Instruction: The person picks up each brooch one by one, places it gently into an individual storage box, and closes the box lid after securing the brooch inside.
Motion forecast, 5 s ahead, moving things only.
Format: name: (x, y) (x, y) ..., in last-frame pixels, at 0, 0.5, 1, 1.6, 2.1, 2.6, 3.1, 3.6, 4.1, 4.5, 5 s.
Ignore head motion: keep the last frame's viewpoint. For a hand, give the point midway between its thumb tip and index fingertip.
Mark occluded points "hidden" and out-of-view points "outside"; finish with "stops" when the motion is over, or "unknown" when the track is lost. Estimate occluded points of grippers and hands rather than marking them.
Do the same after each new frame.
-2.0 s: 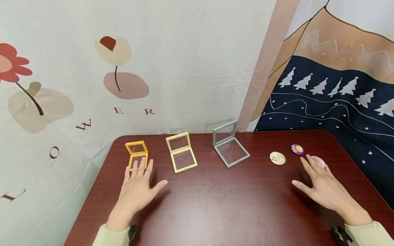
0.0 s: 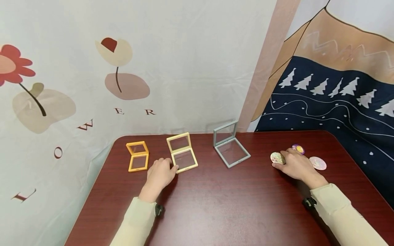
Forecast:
pale yellow display box: (183, 154) (183, 154) (183, 155) (184, 158) (186, 162) (189, 166) (194, 170) (198, 174) (199, 177) stops
cream patterned round brooch: (278, 158) (277, 159) (277, 158) (275, 153) (269, 153) (262, 154) (249, 157) (235, 159) (222, 164) (211, 169) (202, 180)
left hand: (169, 167) (170, 169) (170, 170) (172, 174) (173, 178) (174, 182) (179, 186) (181, 190) (183, 194) stops
right hand: (273, 160) (273, 161) (273, 160) (271, 155) (265, 154) (257, 153) (244, 158) (230, 160) (216, 165) (205, 170) (197, 180)

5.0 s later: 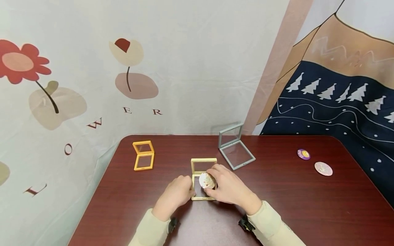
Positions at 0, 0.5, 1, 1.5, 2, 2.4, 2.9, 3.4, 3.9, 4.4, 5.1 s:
left hand: (186, 196) (186, 195) (187, 196) (186, 196) (186, 197) (186, 197) (187, 197) (187, 196) (180, 194) (178, 193) (182, 197)
right hand: (202, 181) (199, 188) (199, 189) (208, 173) (210, 161) (209, 166) (209, 175) (210, 186) (210, 196) (210, 199) (210, 201)

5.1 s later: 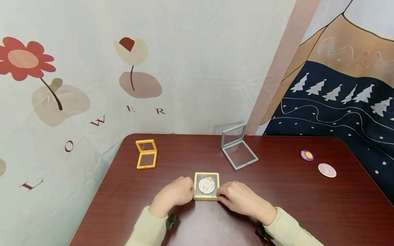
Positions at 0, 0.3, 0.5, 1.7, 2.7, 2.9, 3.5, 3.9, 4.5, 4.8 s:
left hand: (185, 195) (188, 199) (188, 200) (188, 200) (187, 200) (187, 192) (210, 166) (215, 156) (223, 164) (224, 162)
right hand: (213, 200) (213, 201) (213, 202) (252, 178) (303, 167) (308, 167) (315, 163) (318, 164) (322, 168) (321, 169)

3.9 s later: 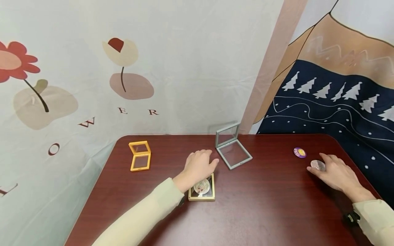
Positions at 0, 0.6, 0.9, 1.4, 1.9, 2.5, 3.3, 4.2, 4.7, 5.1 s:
gray display box: (233, 147) (233, 147) (233, 147) (233, 146) (233, 147) (235, 150) (239, 156) (243, 161) (244, 163) (245, 164)
pink round brooch: (319, 165) (319, 166) (318, 165) (318, 165) (318, 164) (317, 158) (304, 155) (287, 157) (277, 159) (270, 161)
left hand: (209, 156) (218, 163) (218, 162) (221, 162) (221, 163) (222, 165) (225, 171) (227, 175) stops
right hand: (311, 161) (314, 165) (313, 165) (314, 167) (315, 165) (313, 158) (298, 154) (280, 157) (269, 160) (262, 163)

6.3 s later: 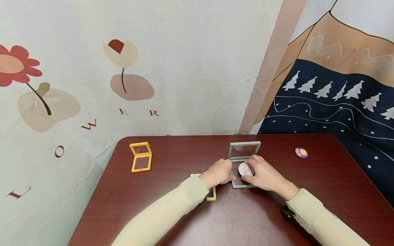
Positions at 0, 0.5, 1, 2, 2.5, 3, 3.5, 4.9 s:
right hand: (239, 171) (238, 173) (240, 169) (252, 146) (255, 151) (258, 162) (257, 173) (256, 182)

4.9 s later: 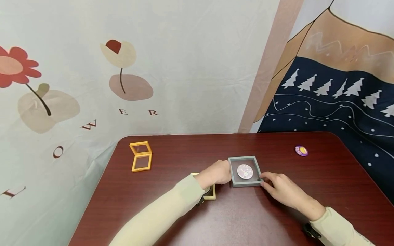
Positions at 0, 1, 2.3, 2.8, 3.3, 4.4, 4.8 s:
left hand: (222, 176) (227, 184) (221, 175) (186, 156) (150, 155) (127, 161) (127, 162)
right hand: (255, 181) (257, 183) (257, 183) (259, 179) (275, 161) (293, 147) (294, 149)

